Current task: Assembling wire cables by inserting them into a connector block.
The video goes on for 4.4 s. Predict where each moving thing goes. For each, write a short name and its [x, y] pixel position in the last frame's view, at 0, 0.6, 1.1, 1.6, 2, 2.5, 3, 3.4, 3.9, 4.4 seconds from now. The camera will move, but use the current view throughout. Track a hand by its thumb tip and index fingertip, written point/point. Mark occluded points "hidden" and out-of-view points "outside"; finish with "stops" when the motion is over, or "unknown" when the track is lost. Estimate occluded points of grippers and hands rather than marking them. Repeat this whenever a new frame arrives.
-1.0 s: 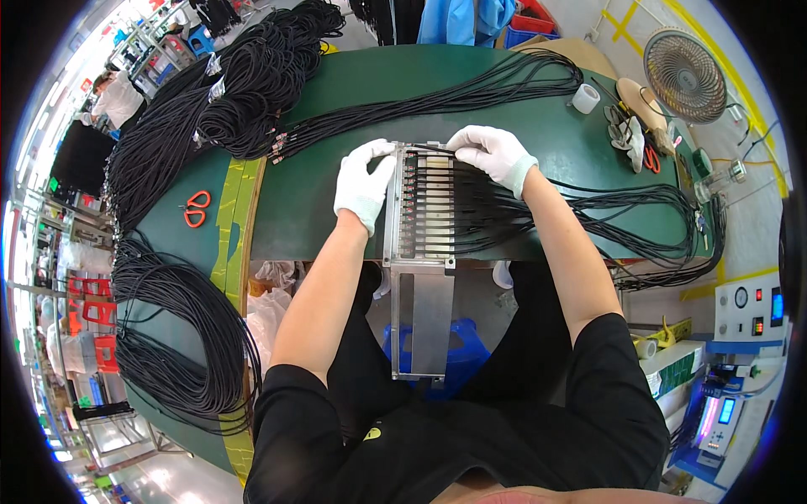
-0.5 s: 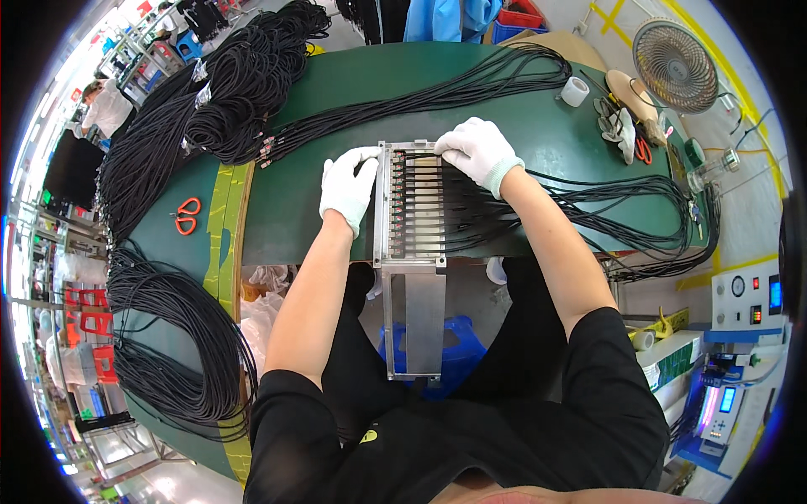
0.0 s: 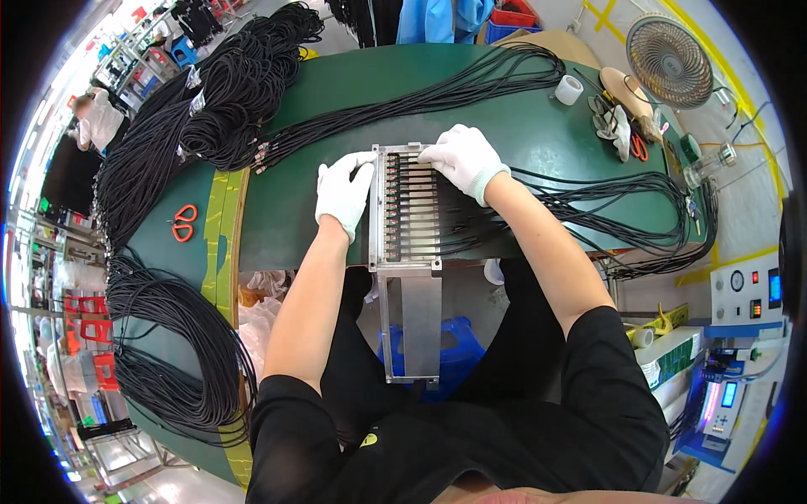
hinged metal fixture lid: [411, 325] [411, 325] [450, 210] [426, 207] [419, 199] [403, 202] [399, 202] [401, 201] [413, 201] [411, 202]
left hand: [369, 167]/[374, 160] [369, 164]/[376, 159] [368, 162]/[375, 159] [386, 163]/[386, 157] [399, 159]/[378, 137] [389, 161]/[371, 139] [386, 162]/[367, 139] [389, 163]/[370, 140] [396, 165]/[375, 139] [397, 167]/[376, 139]
right hand: [435, 161]/[427, 161] [445, 303]/[405, 298] [438, 243]/[432, 193] [429, 200]/[428, 172] [430, 194]/[425, 161] [420, 199]/[417, 171] [414, 201]/[414, 167] [416, 201]/[417, 168] [428, 201]/[425, 167] [428, 202]/[425, 170]

